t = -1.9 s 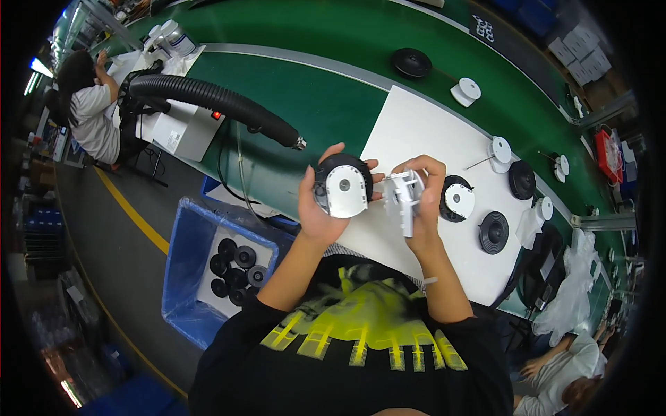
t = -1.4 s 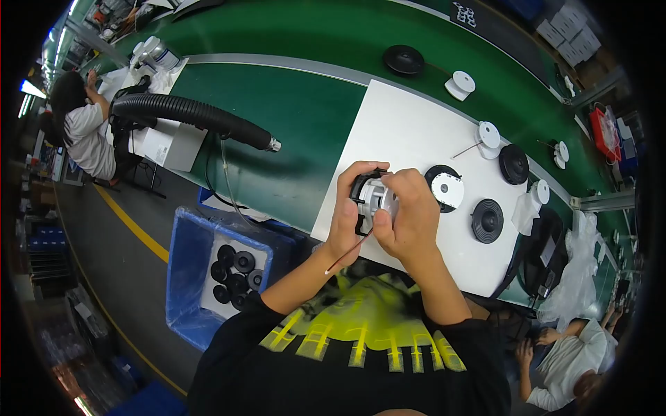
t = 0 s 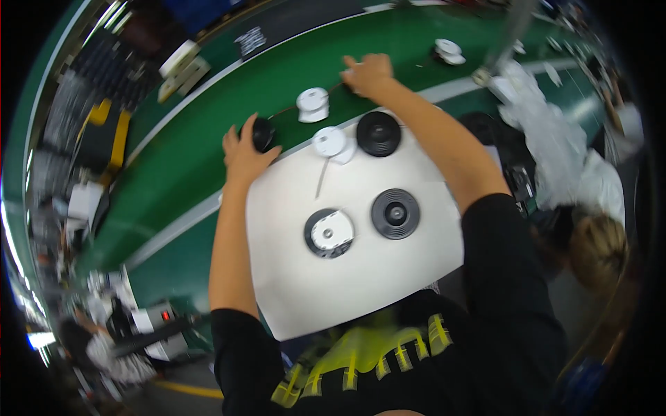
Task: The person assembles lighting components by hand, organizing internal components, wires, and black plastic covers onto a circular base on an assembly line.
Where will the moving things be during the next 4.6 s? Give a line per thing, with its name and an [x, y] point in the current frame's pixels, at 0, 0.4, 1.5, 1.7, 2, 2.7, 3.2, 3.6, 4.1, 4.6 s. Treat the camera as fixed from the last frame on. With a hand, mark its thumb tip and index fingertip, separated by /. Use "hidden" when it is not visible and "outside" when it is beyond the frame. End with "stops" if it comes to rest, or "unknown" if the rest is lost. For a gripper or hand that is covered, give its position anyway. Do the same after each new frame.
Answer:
black round cover with white plate: [332, 96] [378, 72] stops
white plastic lamp base with wire: [369, 104] [455, 74] stops
black round cover with white plate: [261, 134] [227, 178] [228, 289] [219, 294] [209, 293] [212, 245] [215, 240] [222, 249] [249, 247] [261, 269]
white plastic lamp base with wire: [312, 104] [303, 118] [253, 202] [259, 212] [249, 212] [302, 213] stops
left hand: [267, 154]/[249, 121] [255, 193]/[243, 168] [272, 298]/[249, 292] [271, 295]/[248, 290] [268, 296]/[245, 291] [268, 272]/[244, 260] [279, 270]/[252, 255] [282, 275]/[257, 261] [283, 271]/[256, 257] [288, 280]/[261, 270]
right hand: [339, 80]/[339, 62] [279, 111]/[287, 101] [269, 210]/[260, 201] [265, 221]/[262, 200] [247, 231]/[251, 200] [342, 348]/[340, 335] [425, 311]/[424, 304] [419, 283]/[422, 268] [373, 246]/[370, 226] [318, 147]/[313, 125]

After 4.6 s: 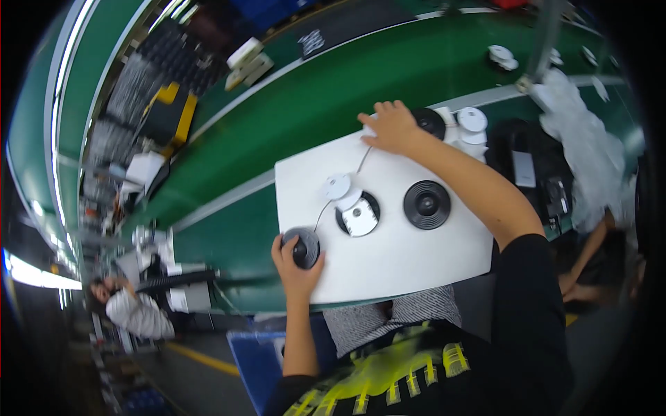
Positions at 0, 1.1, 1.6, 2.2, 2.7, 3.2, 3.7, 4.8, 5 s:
black round cover with white plate: [301, 248] [282, 324] [260, 330] [233, 259] [236, 261] [263, 326] [247, 327] [303, 346] [308, 350]
white plastic lamp base with wire: [371, 131] [257, 251] [237, 263] [268, 246] [304, 216] [250, 240] [231, 259] [246, 259] [257, 252]
left hand: [318, 255]/[295, 238] [256, 332]/[261, 309] [240, 335]/[244, 313] [216, 260]/[227, 241] [218, 265]/[226, 244] [242, 330]/[247, 305] [231, 329]/[236, 307] [278, 344]/[289, 323] [283, 350]/[293, 330]
right hand: [367, 136]/[365, 117] [255, 229]/[246, 244] [238, 241]/[232, 257] [270, 219]/[248, 225] [303, 190]/[281, 190] [253, 216]/[243, 221] [233, 235]/[229, 243] [245, 234]/[239, 250] [252, 233]/[245, 251]

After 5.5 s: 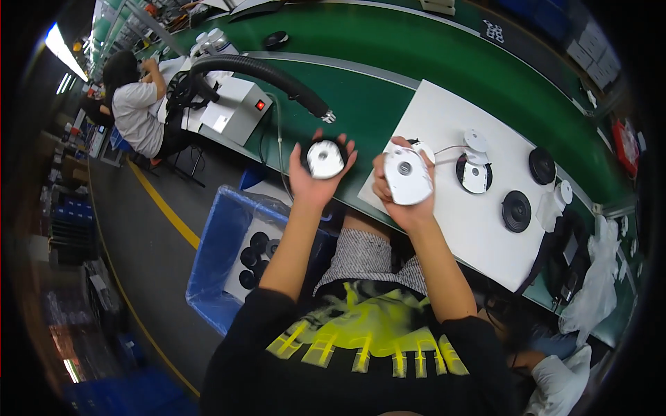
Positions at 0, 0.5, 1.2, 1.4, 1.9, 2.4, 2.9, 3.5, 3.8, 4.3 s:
black round cover with white plate: [325, 158] [302, 177] [374, 178] [392, 203] [403, 221] [404, 226] [413, 229] [413, 229] [419, 236] [433, 210]
white plastic lamp base with wire: [407, 175] [349, 133] [441, 211] [438, 223] [418, 225] [419, 229] [426, 235] [426, 234] [431, 242] [442, 225]
left hand: [297, 147]/[320, 131] [276, 169]/[296, 150] [350, 153]/[385, 139] [370, 175]/[410, 159] [414, 219]/[436, 184] [430, 233]/[445, 193] [442, 241]/[455, 200] [445, 243]/[456, 206] [452, 244]/[462, 205] [452, 226]/[464, 194]
right hand: [423, 149]/[392, 140] [367, 117]/[347, 123] [479, 187]/[450, 173] [464, 216]/[460, 189] [426, 234]/[449, 206] [432, 241]/[453, 213] [440, 252]/[463, 225] [446, 254]/[462, 223] [460, 257]/[469, 207] [460, 249]/[482, 203]

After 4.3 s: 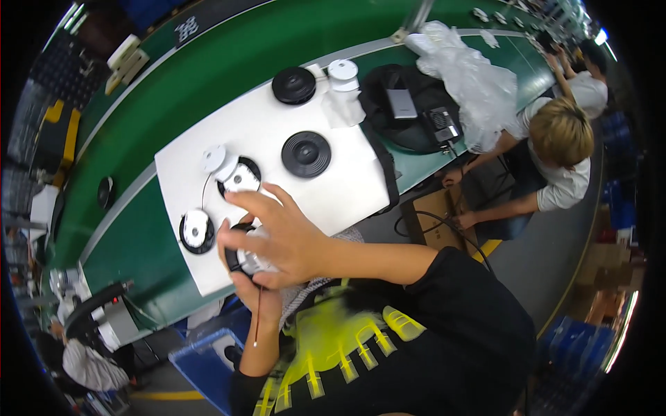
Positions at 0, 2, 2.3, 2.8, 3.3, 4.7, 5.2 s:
black round cover with white plate: [238, 250] [289, 38] stops
white plastic lamp base with wire: [255, 253] [290, 31] stops
white plastic lamp base with wire: [220, 162] hidden hidden [257, 127] [209, 157] [212, 154] [212, 153]
black round cover with white plate: [197, 231] [164, 291] [179, 274] [220, 241] stops
black round cover with white plate: [106, 191] [106, 191] [106, 191] [106, 191] [137, 144] [173, 196] [171, 284]
left hand: [228, 280]/[224, 229] [160, 296]/[157, 273] [170, 268]/[171, 249] [192, 211]/[178, 196] [150, 146]/[137, 131] [192, 196]/[175, 172] [162, 288]/[152, 266]
right hand: [254, 284]/[222, 239] [182, 171]/[183, 170] [207, 162]/[208, 134] [248, 105]/[234, 102] [226, 119]/[197, 123] [211, 141]/[214, 121] [220, 128]/[211, 126]

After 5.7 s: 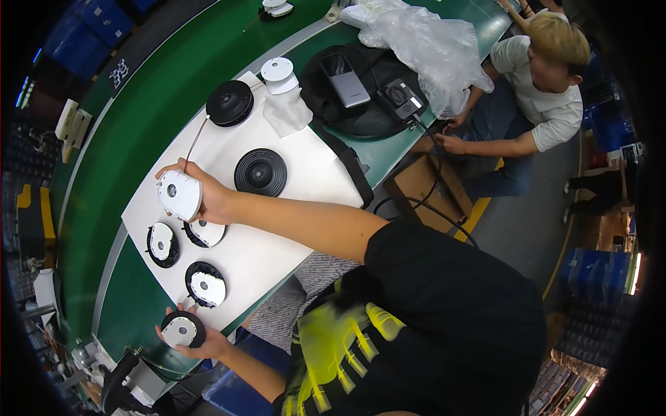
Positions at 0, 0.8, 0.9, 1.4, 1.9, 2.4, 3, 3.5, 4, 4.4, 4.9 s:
white plastic lamp base with wire: [179, 194] [159, 234] [157, 238] [149, 239] [145, 226] [153, 231] [170, 224] [171, 221] [169, 223] [172, 221] [194, 208]
black round cover with white plate: [182, 330] [175, 342] [174, 344] [169, 348] [165, 343] [171, 337] [177, 332] [176, 325] [175, 325] [176, 324] [182, 327]
left hand: [174, 345]/[158, 322] [167, 354]/[153, 334] [166, 355]/[152, 337] [161, 357]/[149, 338] [157, 353]/[145, 333] [162, 350]/[152, 330] [167, 342]/[156, 328] [166, 340]/[153, 319] [164, 339]/[151, 318] [167, 338]/[154, 318] [178, 347]/[164, 322]
right hand: [185, 156]/[161, 179] [162, 195]/[144, 219] [160, 199]/[143, 222] [150, 207]/[140, 222] [148, 195]/[139, 216] [150, 198]/[138, 218] [160, 196]/[147, 212] [159, 196]/[145, 210] [158, 200]/[145, 213] [159, 200]/[145, 213] [182, 187]/[161, 201]

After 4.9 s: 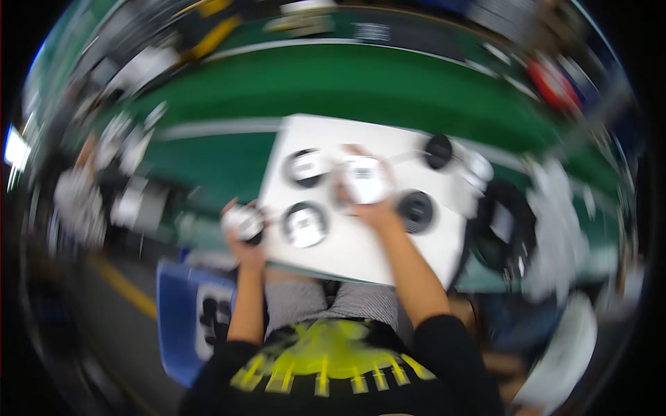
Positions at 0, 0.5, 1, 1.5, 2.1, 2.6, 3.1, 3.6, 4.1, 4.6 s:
white plastic lamp base with wire: [365, 179] [378, 176] [373, 179] [331, 174] [333, 173] [348, 175] [338, 170] [323, 163] [317, 161] [307, 162]
black round cover with white plate: [245, 223] [229, 193] [241, 218] [242, 209] [258, 205] [244, 205] [243, 206] [239, 205] stops
left hand: [227, 229]/[234, 203] [208, 198]/[219, 179] [212, 220]/[228, 191] [219, 207]/[235, 188] [238, 201]/[241, 190] [228, 200]/[236, 179] [227, 201]/[234, 177] [223, 200]/[229, 177] stops
right hand: [377, 160]/[348, 147] [383, 153]/[353, 146] [384, 156]/[351, 146] [345, 151]/[328, 150] [339, 159]/[329, 145] [331, 186]/[344, 148] [354, 149]/[337, 142] [345, 137]/[321, 136] [340, 137]/[316, 133] [324, 133]/[310, 130]

